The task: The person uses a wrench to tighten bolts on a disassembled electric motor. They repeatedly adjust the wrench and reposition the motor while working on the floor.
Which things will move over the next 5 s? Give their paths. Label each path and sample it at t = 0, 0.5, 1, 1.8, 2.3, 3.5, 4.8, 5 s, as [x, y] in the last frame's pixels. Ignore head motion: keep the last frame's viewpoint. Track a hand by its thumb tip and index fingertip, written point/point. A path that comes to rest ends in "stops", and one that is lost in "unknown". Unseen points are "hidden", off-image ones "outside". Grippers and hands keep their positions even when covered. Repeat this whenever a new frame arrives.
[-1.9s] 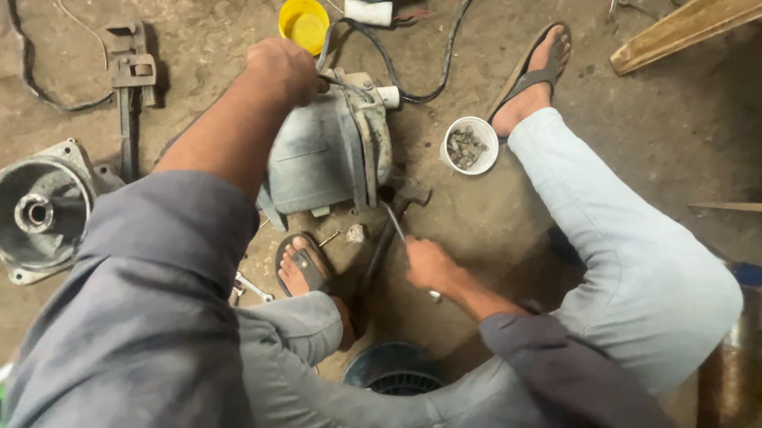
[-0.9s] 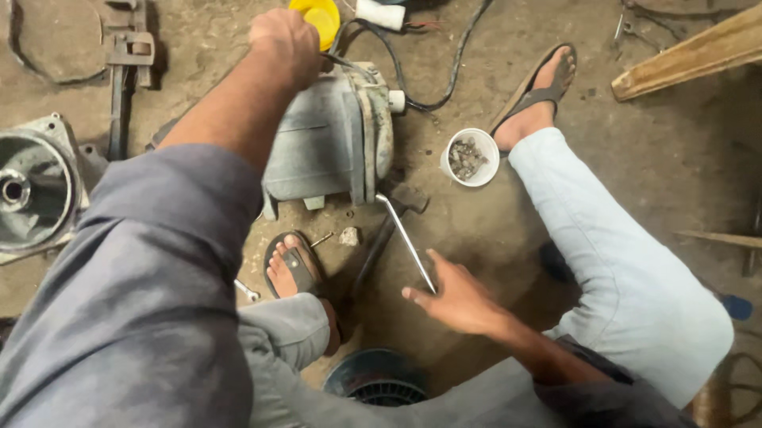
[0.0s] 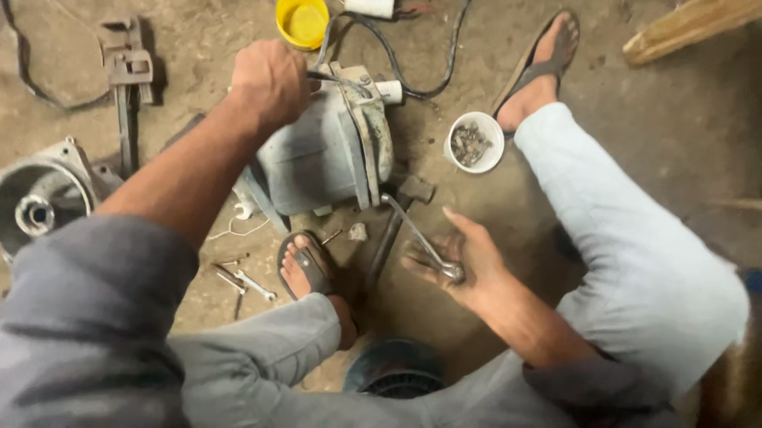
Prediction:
silver ring wrench: [420, 235] [416, 227] [425, 184] [400, 142] [423, 172] [423, 226] [408, 229] [412, 224]
left hand: [319, 88]/[291, 87] [294, 51]/[294, 55] unknown
right hand: [450, 213]/[423, 239] [435, 210]/[427, 222] [434, 104]/[439, 117] [395, 102]/[417, 92] [419, 170]/[432, 159] [419, 244]/[422, 218] [403, 264]/[417, 243] [414, 268]/[434, 237]

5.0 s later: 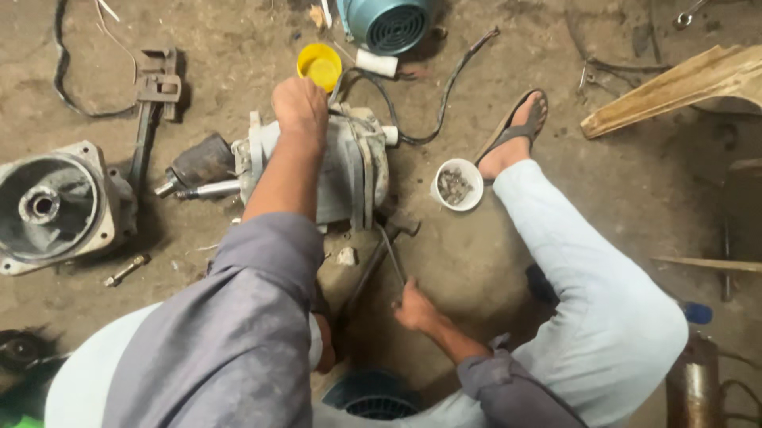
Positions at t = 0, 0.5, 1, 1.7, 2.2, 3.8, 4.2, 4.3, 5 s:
silver ring wrench: [395, 263] [392, 273] hidden hidden hidden hidden hidden hidden [392, 294]
grey electric motor: [318, 170] [319, 175] [312, 180] [306, 177] [311, 160] hidden hidden [292, 154] [309, 182]
left hand: [312, 99]/[314, 103] [326, 98]/[326, 101] [324, 100]/[319, 103] [358, 110]/[327, 104] [364, 123]/[329, 108] unknown
right hand: [394, 306]/[415, 277] [387, 316]/[410, 284] [453, 190]/[489, 169] [478, 154]/[514, 144] [476, 146]/[507, 144] [610, 225]/[618, 251] [484, 159]/[493, 183] [451, 182]/[460, 205] [386, 300]/[392, 327]

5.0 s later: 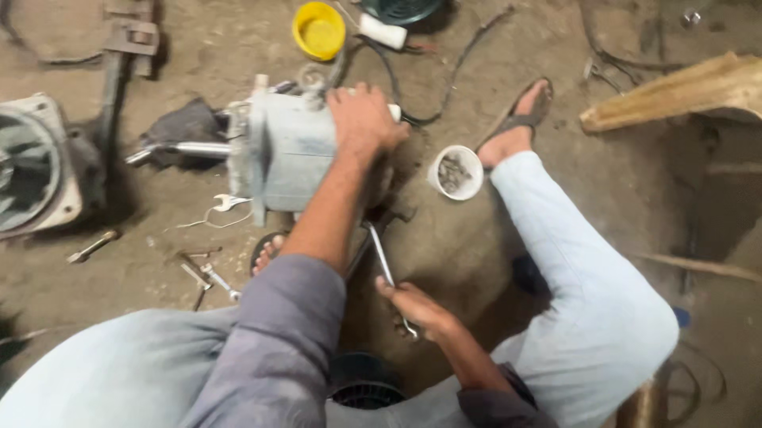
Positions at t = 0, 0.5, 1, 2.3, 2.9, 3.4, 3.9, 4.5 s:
silver ring wrench: [388, 273] [398, 266] [395, 266] [416, 242] [405, 191] [413, 213] [419, 228] [387, 255]
left hand: [405, 129]/[375, 98] [402, 105]/[376, 91] [395, 103]/[363, 83] unknown
right hand: [382, 279]/[387, 305] [423, 262]/[392, 276] [410, 266]/[402, 273] [473, 198]/[444, 216] [454, 126]/[433, 147] [412, 145]/[406, 156] [427, 232]/[430, 233] [377, 255]/[387, 272]

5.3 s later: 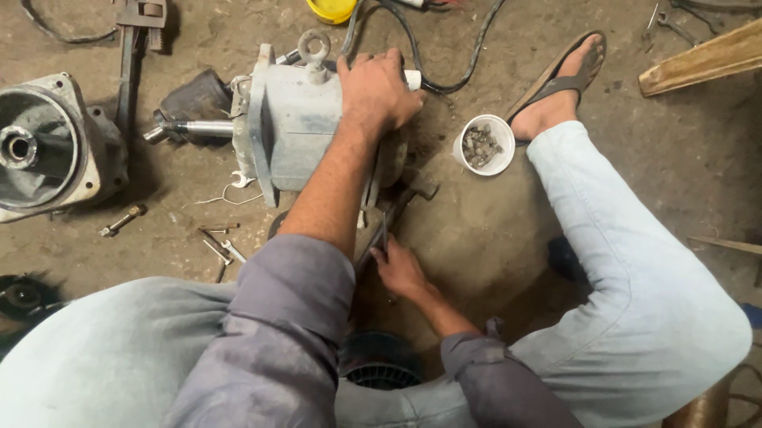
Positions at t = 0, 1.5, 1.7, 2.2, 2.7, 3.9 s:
silver ring wrench: [385, 247] [406, 257] [403, 254] [420, 204] [416, 168] [422, 169]
left hand: [422, 95]/[395, 64] [414, 91]/[394, 70] [407, 94]/[391, 76] [416, 114]/[394, 79] [423, 107]/[398, 77] [414, 108]/[401, 74]
right hand: [372, 248]/[379, 231] [447, 252]/[402, 274] [467, 263]/[408, 266] [503, 150]/[501, 129] [427, 85]/[437, 96] [448, 150]/[458, 138]

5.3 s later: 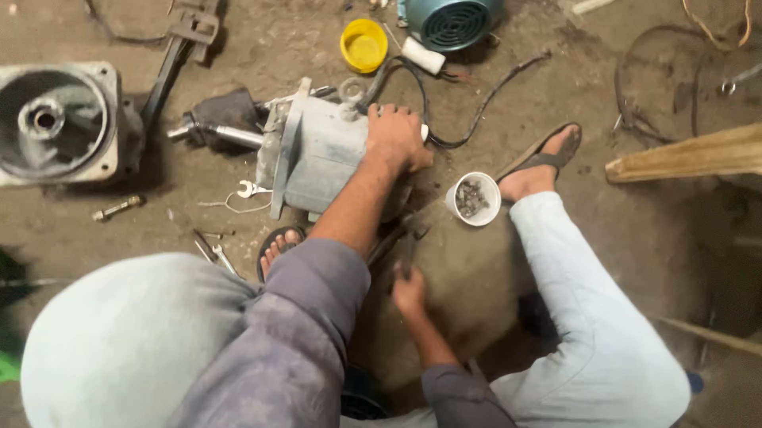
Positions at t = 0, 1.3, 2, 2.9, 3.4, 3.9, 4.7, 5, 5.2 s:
silver ring wrench: [407, 258] [365, 296] [384, 294] [409, 249] [407, 213] [414, 205] [377, 277] [371, 283] [370, 282]
right hand: [396, 261]/[401, 265] [367, 301]/[363, 339] [394, 303]/[378, 331] [478, 223]/[482, 204] [444, 132]/[438, 144] [420, 160]/[439, 163] [369, 287]/[379, 282] [364, 297]/[377, 284] [367, 296]/[376, 282]

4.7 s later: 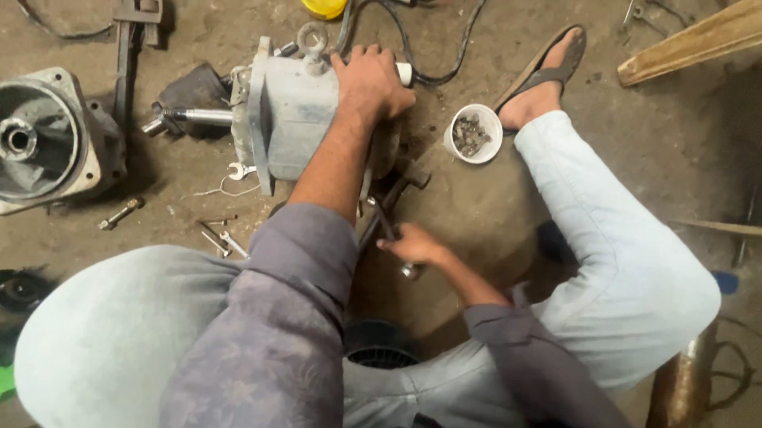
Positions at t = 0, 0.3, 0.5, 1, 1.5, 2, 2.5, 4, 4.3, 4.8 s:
silver ring wrench: [389, 233] [386, 240] [384, 238] [380, 232] [382, 246] [389, 241] [391, 250] [404, 151] stops
left hand: [404, 95]/[387, 61] [405, 96]/[386, 60] [405, 97]/[386, 60] [406, 97]/[385, 61] [407, 81]/[386, 53] [413, 78]/[392, 59] [415, 85]/[390, 59] [428, 93]/[397, 65] [421, 83]/[396, 65] [406, 75]/[389, 61]
right hand: [384, 243]/[393, 237] [381, 254]/[392, 239] [383, 253]/[390, 237] [375, 250]/[388, 231] [384, 246]/[373, 267] [391, 252]/[382, 282] [420, 244]/[385, 271] [476, 39]/[455, 39] [453, 45]/[434, 75] [416, 104]/[438, 92]

